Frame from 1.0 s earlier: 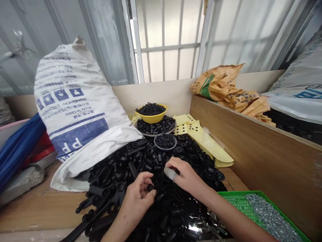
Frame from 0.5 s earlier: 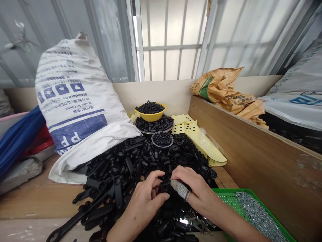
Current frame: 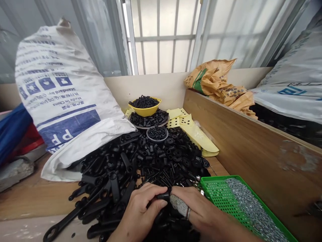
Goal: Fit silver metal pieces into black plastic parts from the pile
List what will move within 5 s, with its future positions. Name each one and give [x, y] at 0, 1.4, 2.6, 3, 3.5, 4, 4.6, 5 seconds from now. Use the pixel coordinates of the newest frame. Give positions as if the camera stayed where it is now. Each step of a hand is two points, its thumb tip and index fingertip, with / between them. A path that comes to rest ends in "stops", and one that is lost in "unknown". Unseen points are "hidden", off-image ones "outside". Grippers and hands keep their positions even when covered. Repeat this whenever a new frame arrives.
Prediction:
black plastic cylindrical part: [163, 196] [172, 210] [155, 188] hidden hidden hidden hidden hidden
black plastic cylindrical part: hidden hidden hidden hidden hidden hidden [164, 176] [180, 196]
left hand: [164, 201]/[170, 193] [174, 213]/[182, 211] [155, 193]/[164, 188] [142, 178]/[149, 179] [142, 172]/[144, 175] [142, 171]/[145, 175] [160, 179]/[165, 174] [184, 204]/[187, 194]
right hand: [178, 203]/[174, 211] [187, 226]/[184, 227] [170, 195]/[164, 202] [181, 181]/[174, 184] [156, 169]/[156, 170] [173, 167]/[168, 167] [187, 185]/[163, 165] [192, 194]/[185, 188]

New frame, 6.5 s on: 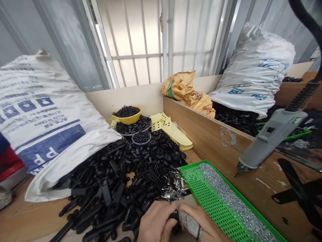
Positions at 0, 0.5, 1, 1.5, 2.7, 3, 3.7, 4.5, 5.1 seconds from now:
black plastic cylindrical part: [174, 216] [153, 213] [135, 211] [125, 211] [150, 201] stops

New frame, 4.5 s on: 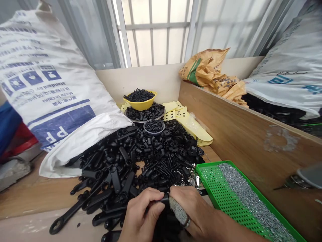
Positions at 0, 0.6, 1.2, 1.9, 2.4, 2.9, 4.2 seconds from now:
black plastic cylindrical part: [165, 198] [165, 197] [163, 198] [164, 202] [169, 205] [170, 205] hidden
left hand: [161, 204]/[165, 203] [162, 203]/[168, 199] [162, 201]/[165, 196] [163, 206]/[168, 201] [168, 199]/[170, 201] [169, 200]/[169, 201] [152, 183]/[156, 183]
right hand: [171, 210]/[181, 214] [171, 200]/[179, 212] [172, 208]/[181, 218] [171, 207]/[181, 220] [182, 211]/[182, 222] [177, 216]/[180, 222] [180, 178]/[173, 177]

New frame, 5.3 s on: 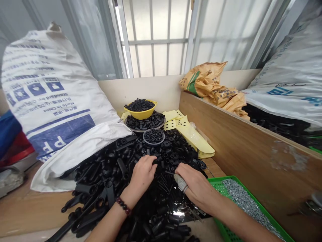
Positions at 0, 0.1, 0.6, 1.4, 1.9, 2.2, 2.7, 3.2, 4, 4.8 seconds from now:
black plastic cylindrical part: hidden hidden [166, 164] [180, 196] [178, 203] [176, 209] [173, 212] [174, 213] [177, 217] hidden
dark metal bolt: [170, 173] [170, 175] [178, 173] hidden hidden hidden hidden hidden hidden hidden
left hand: [155, 165]/[159, 161] [157, 162]/[162, 161] [164, 161]/[167, 157] [182, 201]/[186, 194] [179, 207]/[183, 199] [176, 213]/[183, 206] [177, 215]/[179, 208] [176, 218]/[183, 212] [181, 217]/[185, 220] [154, 188]/[159, 186]
right hand: [186, 180]/[179, 183] [189, 184]/[180, 184] [194, 182]/[188, 187] [192, 202]/[198, 215] [192, 215]/[190, 226] [184, 214]/[190, 231] [183, 219]/[188, 233] [184, 218]/[190, 235] [190, 234]/[188, 236] [195, 188]/[184, 187]

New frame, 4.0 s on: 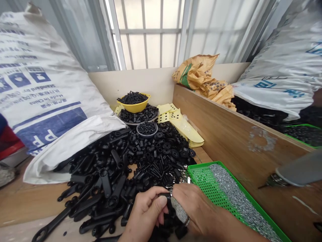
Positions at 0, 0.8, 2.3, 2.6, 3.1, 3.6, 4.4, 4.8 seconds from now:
dark metal bolt: hidden hidden [161, 159] hidden hidden hidden hidden [180, 161]
left hand: [168, 196]/[173, 199] [146, 176]/[150, 174] [161, 155]/[161, 155] [170, 153]/[165, 153] [171, 155]/[172, 150] [181, 176]/[184, 181] [181, 173]/[182, 177] [166, 155]/[169, 153]
right hand: [176, 210]/[174, 212] [183, 173]/[173, 173] [173, 163]/[165, 164] [169, 161]/[165, 161] [174, 157]/[170, 157] [201, 164]/[194, 165] [199, 167]/[191, 167] [196, 166]/[186, 168]

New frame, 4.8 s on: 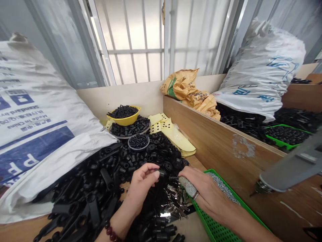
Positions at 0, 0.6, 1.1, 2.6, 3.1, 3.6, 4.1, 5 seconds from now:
black plastic cylindrical part: [163, 174] [166, 201] [165, 213] outside [143, 232] [141, 228] hidden hidden
left hand: [158, 172]/[162, 170] [166, 197]/[166, 196] [165, 217]/[169, 213] outside/[164, 241] [139, 228]/[142, 225] [140, 226]/[141, 221] [125, 197]/[129, 189] [133, 184]/[140, 182]
right hand: [189, 183]/[179, 185] [176, 208]/[173, 212] [172, 216]/[180, 232] outside [179, 209]/[167, 205] [168, 200]/[167, 206] [171, 164]/[165, 163] [161, 185]/[156, 187]

